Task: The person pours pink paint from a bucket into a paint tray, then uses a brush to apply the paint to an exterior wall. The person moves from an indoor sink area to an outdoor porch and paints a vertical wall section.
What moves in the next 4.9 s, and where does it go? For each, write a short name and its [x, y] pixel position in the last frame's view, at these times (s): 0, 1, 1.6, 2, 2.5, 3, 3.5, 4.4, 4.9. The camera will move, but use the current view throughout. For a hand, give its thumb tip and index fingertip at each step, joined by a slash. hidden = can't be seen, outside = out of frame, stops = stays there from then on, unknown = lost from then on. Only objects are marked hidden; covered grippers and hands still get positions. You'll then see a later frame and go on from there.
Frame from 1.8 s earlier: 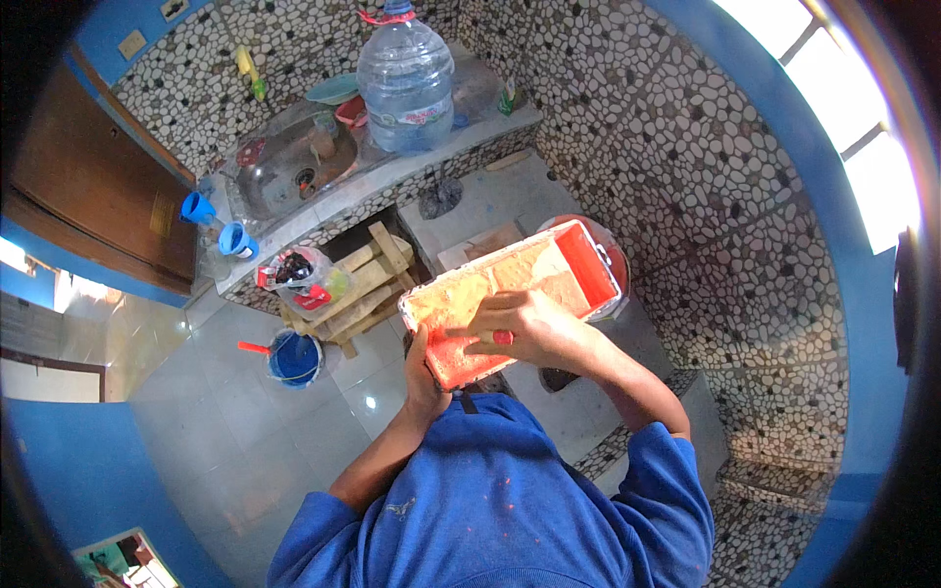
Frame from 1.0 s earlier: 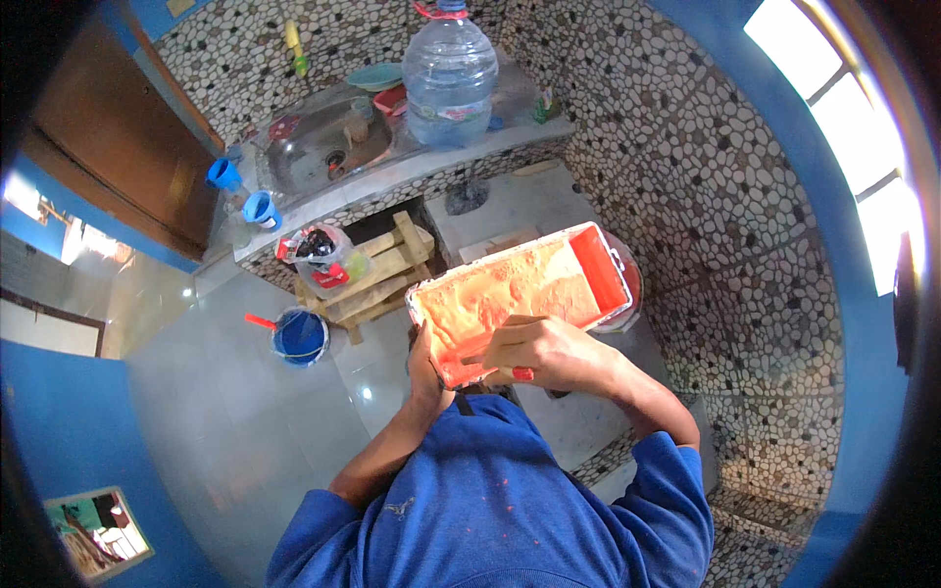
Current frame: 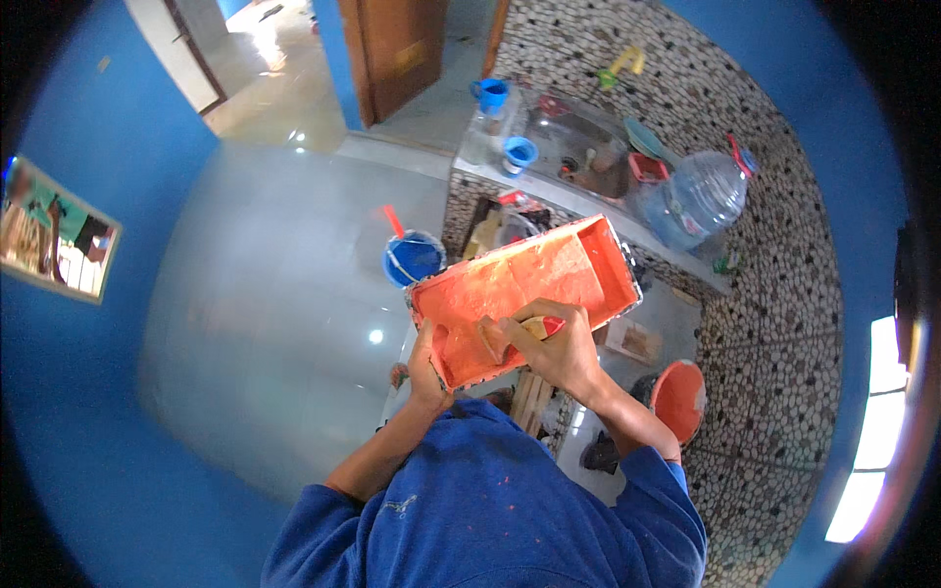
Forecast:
rectangular paint tray: [523, 300] [244, 230] [193, 168] [181, 131] [181, 91] [193, 63] [198, 51] [206, 37] [218, 26]
wooden paintbrush with red tip: [515, 332] [204, 236] [162, 189] [145, 134] [157, 94] [176, 59] [182, 45] [193, 30] [205, 16]
left hand: [424, 319]/[454, 303] [203, 291]/[223, 271] [159, 218]/[177, 206] [148, 172]/[165, 163] [150, 119]/[163, 116] [167, 86]/[174, 83] [172, 71]/[179, 72] [184, 53]/[190, 53] [198, 40]/[202, 40]
right hand: [508, 324]/[515, 325] [194, 239]/[206, 235] [165, 189]/[163, 189] [149, 137]/[146, 136] [157, 96]/[155, 95] [175, 62]/[174, 59] [182, 47]/[180, 45] [192, 31]/[192, 31] [204, 17]/[204, 17]

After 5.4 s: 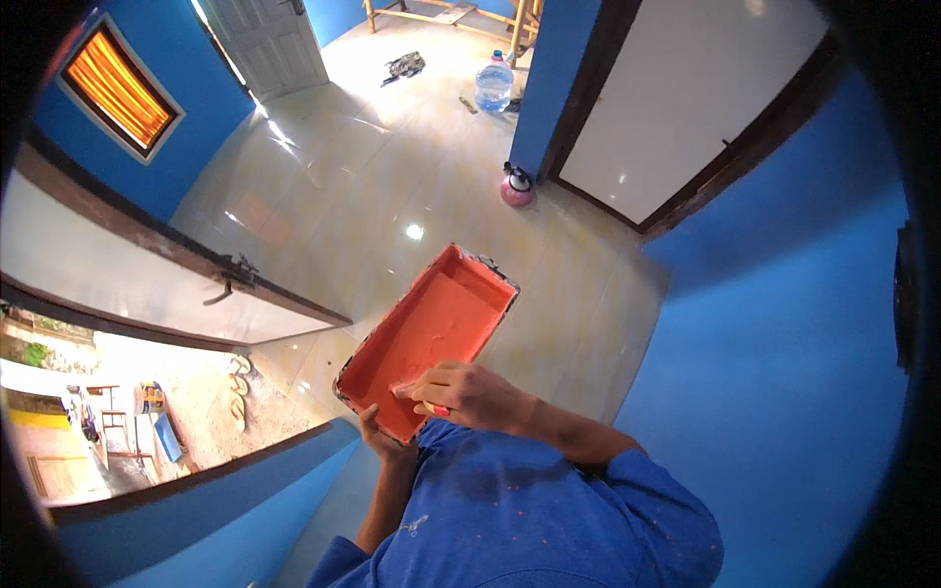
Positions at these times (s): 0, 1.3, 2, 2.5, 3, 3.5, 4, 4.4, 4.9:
rectangular paint tray: [426, 340] [382, 115] [370, 53] [359, 25] [366, 3] outside outside outside outside
wooden paintbrush with red tip: [418, 397] [373, 104] [362, 36] [354, 12] outside outside outside outside outside
left hand: [372, 407]/[379, 384] [344, 144]/[344, 147] [340, 66]/[346, 70] [335, 33]/[338, 38] [344, 10]/[345, 16] outside/[342, 1] outside outside outside
right hand: [421, 413]/[406, 394] [376, 109]/[366, 103] [363, 38]/[357, 36] [355, 13]/[348, 12] outside outside outside outside outside

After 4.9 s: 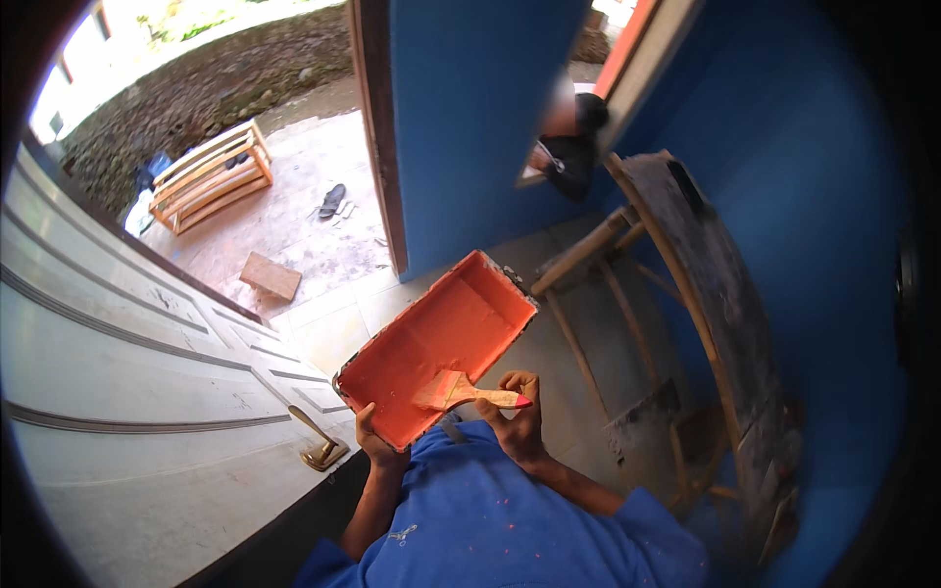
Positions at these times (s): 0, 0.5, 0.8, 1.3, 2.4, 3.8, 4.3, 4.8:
rectangular paint tray: [437, 348] [351, 266] [309, 237] [244, 197] [170, 146] [87, 222] [76, 254] [61, 288]
wooden paintbrush with red tip: [469, 392] [395, 285] [352, 253] [279, 203] [188, 150] [98, 211] [85, 242] [69, 279]
left hand: [370, 406]/[373, 380] [315, 335]/[312, 319] [281, 307]/[278, 297] [219, 250]/[221, 246] [168, 161]/[172, 165] [91, 221]/[90, 229] [76, 252]/[78, 261] [60, 292]/[63, 297]
right hand: [477, 402]/[504, 387] [401, 297]/[399, 263] [371, 194]/[365, 199] [277, 161]/[275, 162] [192, 122]/[196, 123] [99, 196]/[100, 203] [105, 217]/[110, 223] [141, 221]/[146, 220]

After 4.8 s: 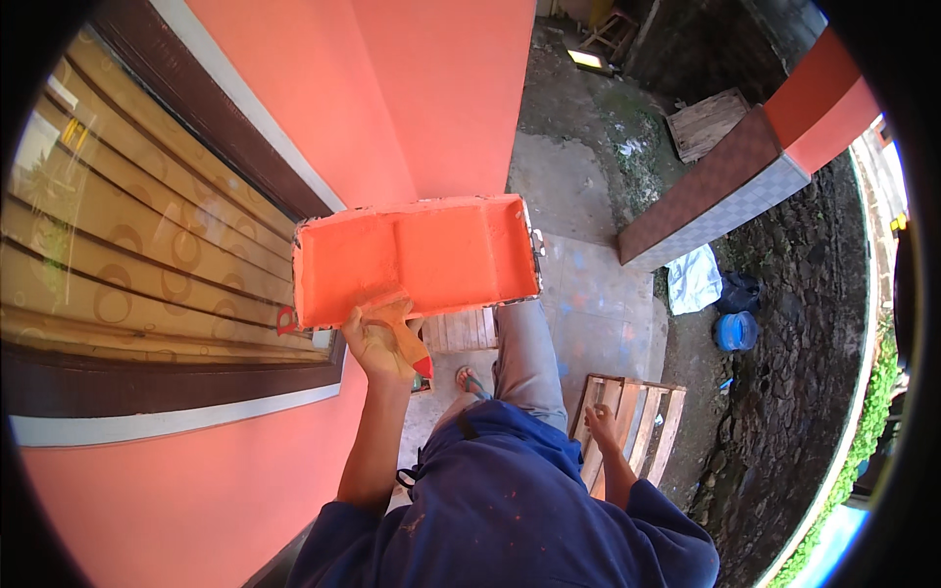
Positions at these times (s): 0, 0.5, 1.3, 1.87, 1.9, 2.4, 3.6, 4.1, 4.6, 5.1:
rectangular paint tray: [416, 260] [430, 169] [433, 69] [421, 25] [418, 21] [397, 18] [392, 16] [396, 10] [395, 1] [400, 11]
wooden paintbrush with red tip: [400, 329] [415, 227] [410, 30] outside outside outside outside outside outside outside
left hand: [350, 307]/[370, 281] [368, 205]/[393, 194] [371, 100]/[404, 93] [345, 42]/[377, 43] [345, 36]/[378, 38] [332, 36]/[367, 37] [326, 36]/[364, 36] [325, 35]/[360, 33] [322, 29]/[355, 24] [326, 35]/[357, 31]
right hand: [585, 407]/[593, 405] [566, 332]/[570, 329] [431, 39]/[403, 24] outside outside outside outside outside outside outside

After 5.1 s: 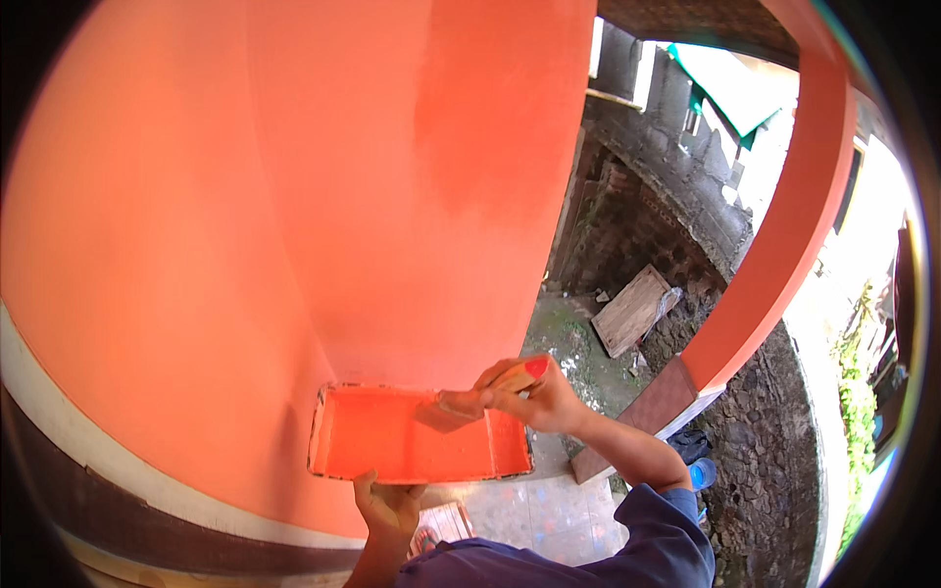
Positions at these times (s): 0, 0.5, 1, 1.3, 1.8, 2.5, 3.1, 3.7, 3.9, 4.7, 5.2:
wooden paintbrush with red tip: [478, 397] [474, 382] [454, 217] [413, 13] [388, 86] [397, 280] [427, 71] [484, 23] [504, 9] outside [539, 124]
right hand: [492, 386]/[491, 390] [478, 376]/[479, 370] [469, 196]/[476, 208] [417, 37]/[424, 25] [387, 85]/[399, 83] [402, 287]/[403, 275] [438, 111]/[434, 94] outside [520, 41]/[515, 22] [560, 20]/[564, 4] [532, 124]/[545, 115]

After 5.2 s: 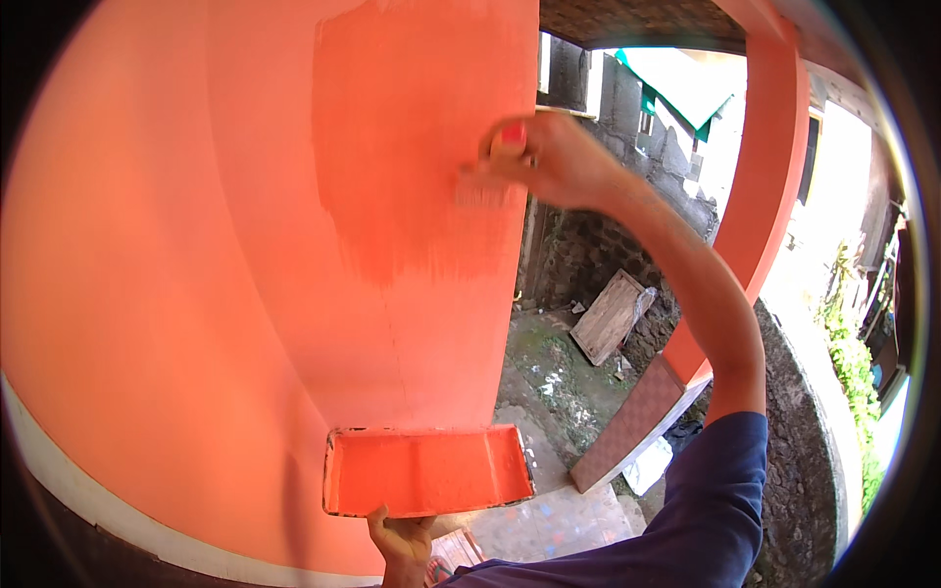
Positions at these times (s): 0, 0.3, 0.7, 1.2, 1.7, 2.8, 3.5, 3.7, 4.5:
wooden paintbrush with red tip: [493, 168] [494, 223] [494, 305] [515, 58] [503, 145] hidden outside hidden hidden
right hand: [486, 169]/[498, 158] outside [503, 311]/[501, 297] [526, 86]/[530, 73] [500, 149]/[512, 140] outside outside outside outside

